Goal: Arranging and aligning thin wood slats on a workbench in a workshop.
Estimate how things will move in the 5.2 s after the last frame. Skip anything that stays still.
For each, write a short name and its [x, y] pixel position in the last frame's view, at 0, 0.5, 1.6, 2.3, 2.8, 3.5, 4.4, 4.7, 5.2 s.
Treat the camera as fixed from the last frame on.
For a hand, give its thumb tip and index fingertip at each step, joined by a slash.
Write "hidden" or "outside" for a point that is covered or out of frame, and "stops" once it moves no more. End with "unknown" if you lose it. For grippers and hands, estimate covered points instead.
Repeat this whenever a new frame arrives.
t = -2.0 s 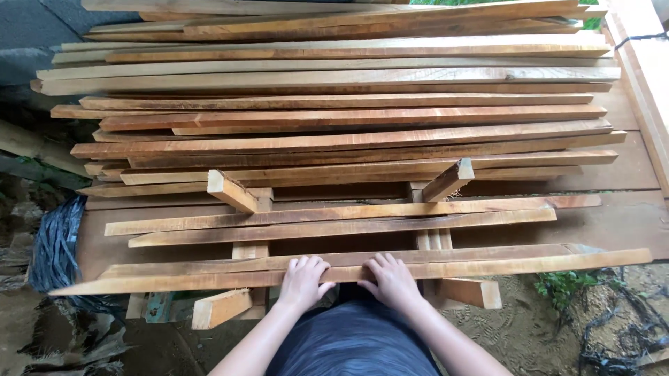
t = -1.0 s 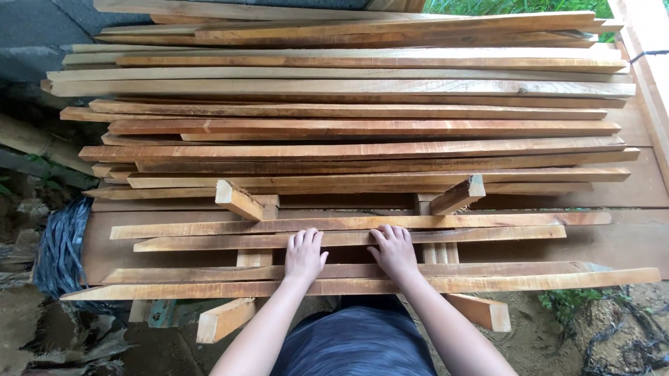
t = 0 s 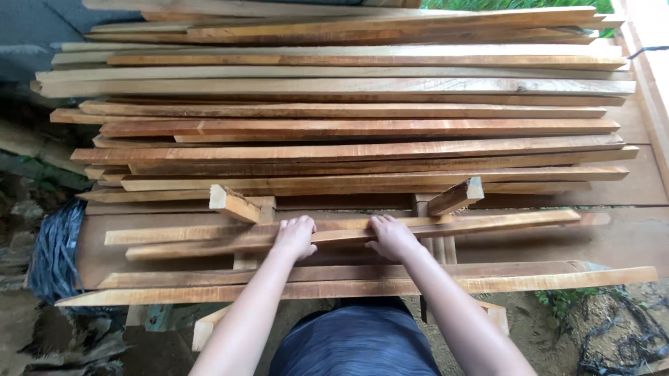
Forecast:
orange wood slat with reddish blunt end: [350, 223] [350, 223] [349, 247] [348, 259] [348, 259] [350, 254] [350, 260] stops
left hand: [314, 248]/[312, 229] [319, 241]/[315, 222] [342, 257]/[330, 236] [349, 306]/[336, 266] [336, 304]/[334, 281] [337, 300]/[335, 277] [330, 302]/[320, 250] stops
right hand: [368, 242]/[372, 222] [373, 236]/[372, 218] [358, 252]/[369, 237] [348, 241]/[359, 237] [342, 262]/[362, 257] [344, 257]/[352, 247] [332, 259]/[363, 260] [332, 260]/[360, 263] [334, 235]/[344, 212]

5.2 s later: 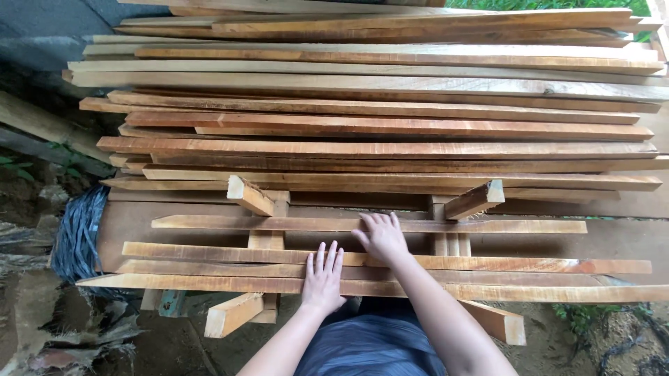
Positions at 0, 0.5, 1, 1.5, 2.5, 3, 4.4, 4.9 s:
short brown wood slat with pointed tip: [368, 223] [371, 246] [372, 240] [371, 246] stops
left hand: [344, 300]/[339, 247] [344, 298]/[341, 245] [345, 303]/[338, 248] [343, 299]/[340, 246] [346, 302]/[339, 247] [347, 299]/[340, 247] [344, 300]/[347, 280] [342, 297]/[343, 277]
right hand: [353, 233]/[364, 211] [371, 246]/[374, 238] [366, 248]/[376, 240] [362, 251]/[369, 237] [359, 250]/[366, 238] [353, 253]/[373, 240] [374, 274]/[388, 249] [384, 297]/[396, 279]

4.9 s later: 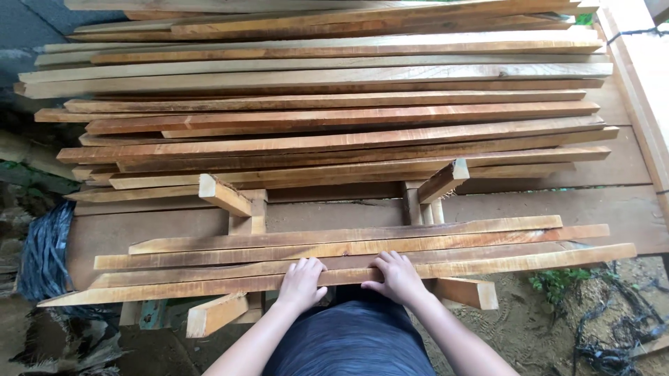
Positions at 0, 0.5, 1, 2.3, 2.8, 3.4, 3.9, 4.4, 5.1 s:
orange wood slat with reddish blunt end: [353, 248] [353, 248] [353, 248] [339, 249] [338, 248] [355, 249] stops
long pale cream wood slat: [319, 64] [319, 64] [319, 64] [319, 64] [319, 64] [319, 64] [317, 66] [316, 73] [332, 108]
pale wood slat with dark knot: [322, 77] [322, 77] [322, 77] [322, 77] [322, 77] [322, 77] [320, 82] [324, 91] [343, 133]
left hand: [324, 290]/[322, 271] [335, 292]/[331, 269] [334, 287]/[334, 269] [336, 286]/[337, 271] [335, 289]/[336, 271] [341, 238]/[331, 244] [283, 112]/[271, 76] [274, 110]/[271, 78] [281, 146]/[278, 115]
right hand: [363, 283]/[374, 265] [364, 288]/[373, 271] [373, 288]/[372, 267] [317, 249]/[348, 239] [320, 254]/[348, 239] [321, 198]/[327, 198] [357, 106]/[367, 71] [360, 105]/[367, 78] [381, 144]/[383, 110]

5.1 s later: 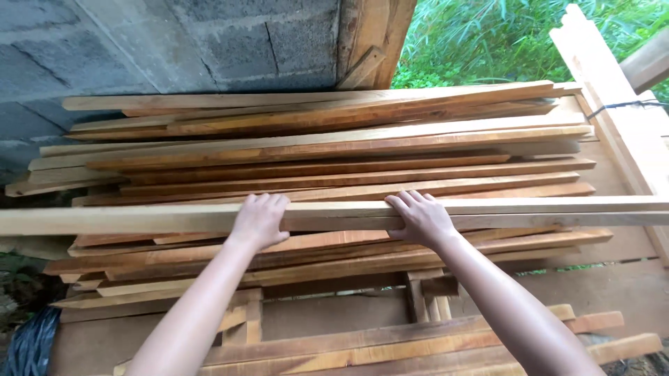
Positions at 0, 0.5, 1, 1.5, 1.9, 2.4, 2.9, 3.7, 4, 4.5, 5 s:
long pale cream wood slat: [340, 211] [350, 298] outside [363, 369] [359, 362] [356, 374] stops
pale wood slat with dark knot: [350, 223] [365, 275] stops
left hand: [287, 235]/[283, 204] [323, 290]/[277, 286] [319, 370]/[308, 342] [322, 365]/[312, 344] [321, 359]/[311, 339] [325, 367]/[314, 346] [328, 368]/[320, 346] outside/[322, 346] outside/[322, 348] [335, 375]/[326, 341] outside/[327, 343]
right hand: [389, 233]/[389, 200] [409, 286]/[428, 263] [400, 364]/[408, 335] [394, 360]/[398, 338] [395, 347]/[397, 327] [395, 360]/[399, 338] [393, 358]/[400, 339] [385, 363]/[395, 337] [386, 363]/[396, 342] [386, 358]/[392, 340] [384, 354]/[392, 340]

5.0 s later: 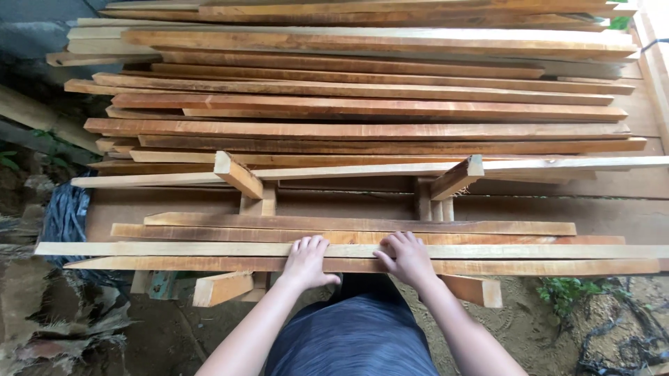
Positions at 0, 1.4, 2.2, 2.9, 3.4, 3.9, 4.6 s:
left hand: [338, 279]/[327, 242] [346, 274]/[334, 248] [347, 270]/[333, 244] [348, 270]/[334, 234] [353, 280]/[339, 236] [348, 279]/[340, 241] [349, 280]/[342, 242]
right hand: [378, 253]/[386, 244] [362, 263]/[370, 248] [359, 259]/[365, 244] [364, 253]/[369, 237] [362, 257]/[366, 245] [360, 222]/[372, 212] [362, 224]/[370, 218]

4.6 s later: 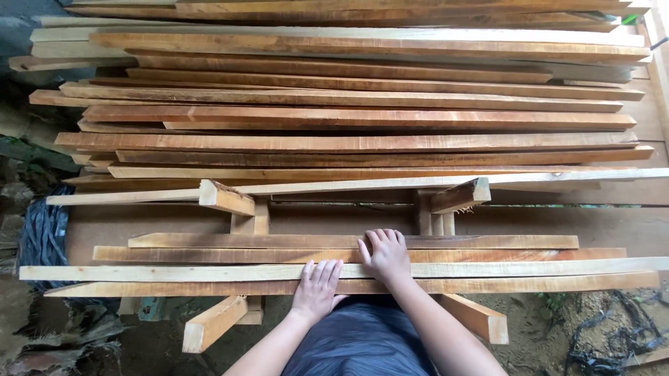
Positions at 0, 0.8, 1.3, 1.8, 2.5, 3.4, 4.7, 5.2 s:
left hand: [346, 297]/[338, 259] [315, 244]/[305, 232] [340, 297]/[332, 261] [342, 297]/[333, 259] [338, 286]/[325, 256] [340, 293]/[327, 262] [341, 301]/[332, 265] [341, 301]/[331, 263]
right hand: [359, 242]/[367, 234] [357, 243]/[367, 233] [349, 242]/[368, 236] [343, 249]/[366, 238] [357, 277]/[366, 261] [355, 278]/[358, 265] [335, 261]/[366, 249] [333, 261]/[363, 249]

